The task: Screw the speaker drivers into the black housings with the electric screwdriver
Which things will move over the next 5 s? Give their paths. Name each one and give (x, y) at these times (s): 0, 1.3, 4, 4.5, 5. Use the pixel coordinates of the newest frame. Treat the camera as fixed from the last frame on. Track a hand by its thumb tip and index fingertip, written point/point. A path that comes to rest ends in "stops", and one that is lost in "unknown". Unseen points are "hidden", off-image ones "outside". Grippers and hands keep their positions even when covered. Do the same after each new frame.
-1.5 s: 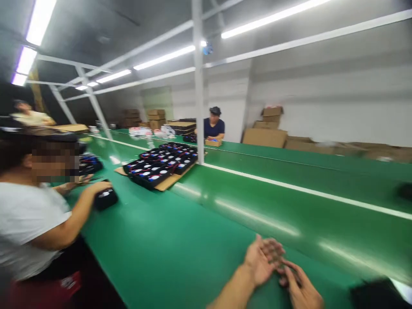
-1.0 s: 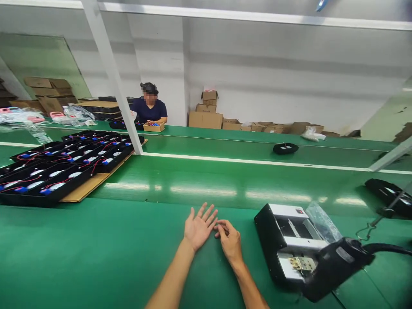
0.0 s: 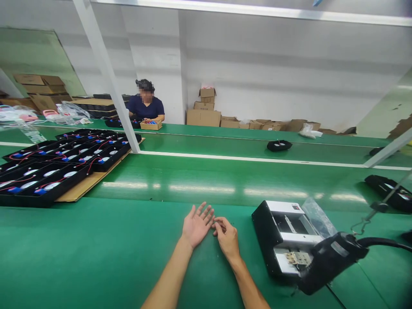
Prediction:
left hand: (196, 205)/(204, 204) (202, 210)/(204, 204) (215, 225)/(219, 221) (209, 218)/(211, 220) (214, 225)/(213, 231)

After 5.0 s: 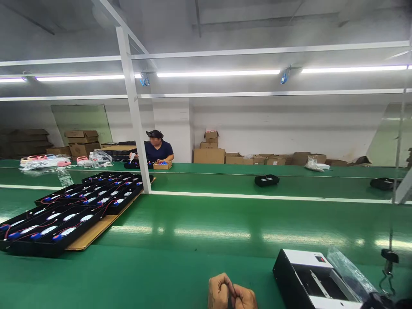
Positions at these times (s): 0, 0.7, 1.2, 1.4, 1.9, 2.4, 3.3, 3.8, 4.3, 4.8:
left hand: (229, 284)/(228, 293) (222, 292)/(223, 275) outside outside outside outside outside outside outside outside

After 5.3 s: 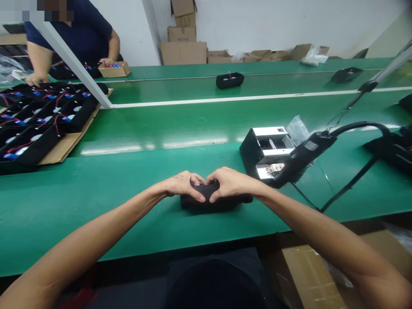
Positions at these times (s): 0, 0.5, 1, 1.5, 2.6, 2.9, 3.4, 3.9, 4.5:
black speaker housing with two drivers: (214, 195) (213, 196) (211, 197) (211, 197) (215, 185) stops
black electric screwdriver: (303, 157) (303, 157) (303, 157) (303, 157) (303, 157) (315, 167) (369, 155) (332, 165) (285, 161)
left hand: (205, 201)/(199, 197) (205, 202)/(196, 198) (206, 203)/(196, 197) (205, 203)/(194, 196) (206, 196)/(207, 197) stops
right hand: (211, 203)/(210, 192) (209, 205)/(209, 195) (207, 205)/(208, 196) (206, 206)/(212, 195) (275, 174)/(290, 165) (284, 164)/(293, 163) (321, 146)/(333, 147) (270, 166)/(280, 157) (242, 166)/(250, 161)

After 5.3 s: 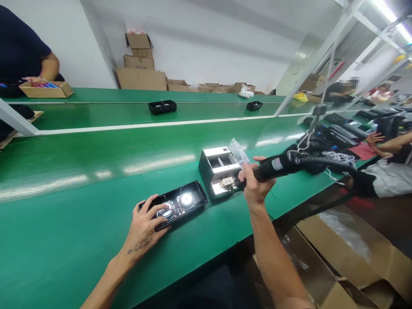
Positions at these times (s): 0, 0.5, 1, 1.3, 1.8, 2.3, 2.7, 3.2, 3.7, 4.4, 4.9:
black speaker housing with two drivers: (176, 206) (162, 210) (140, 215) (136, 216) (133, 211) (151, 212) (155, 218) (144, 216) (140, 174) (153, 144) (153, 144)
black electric screwdriver: (270, 168) (227, 190) (188, 192) (181, 195) (177, 205) (239, 192) (235, 196) (232, 193) (233, 194) (232, 196) (237, 196)
left hand: (167, 222)/(166, 222) (170, 224)/(168, 224) (169, 223)/(173, 219) (170, 224)/(175, 218) (170, 222)/(176, 213) (170, 226)/(168, 223) (162, 238)/(167, 232) (161, 240)/(167, 229) (161, 191)/(153, 174) (220, 241)/(217, 227) (221, 223)/(219, 224)
right hand: (241, 164)/(250, 161) (194, 196)/(201, 182) (158, 205)/(164, 192) (152, 209)/(162, 198) (148, 217)/(152, 211) (215, 196)/(220, 186) (216, 200)/(222, 193) (214, 198)/(220, 192) (215, 197)/(220, 189) (229, 204)/(225, 198) (221, 202)/(223, 200)

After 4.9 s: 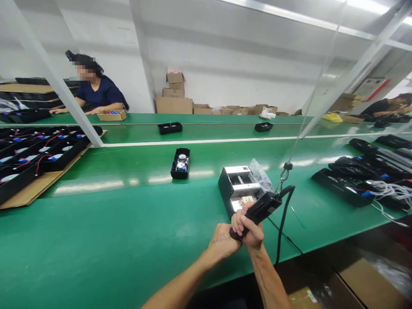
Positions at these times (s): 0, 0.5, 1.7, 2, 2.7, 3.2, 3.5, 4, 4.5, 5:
black electric screwdriver: (256, 213) (266, 199) (261, 196) (261, 196) (250, 201) (245, 199) (247, 198) (248, 197) (249, 197) (244, 199)
left hand: (239, 242)/(237, 242) (209, 215)/(209, 205) (200, 210)/(205, 209) (201, 212)/(205, 212) (220, 225)/(230, 237) (221, 231)/(225, 243) (219, 229)/(227, 242) (224, 234)/(226, 243) (221, 230)/(225, 234) (223, 233)/(227, 233)
right hand: (240, 217)/(243, 216) (260, 203)/(260, 197) (243, 220)/(244, 224) (243, 222)/(245, 224) (252, 200)/(244, 198) (251, 197)/(241, 194) (253, 195)/(243, 193) (252, 197)/(244, 194) (251, 196)/(245, 194) (244, 198)/(241, 195)

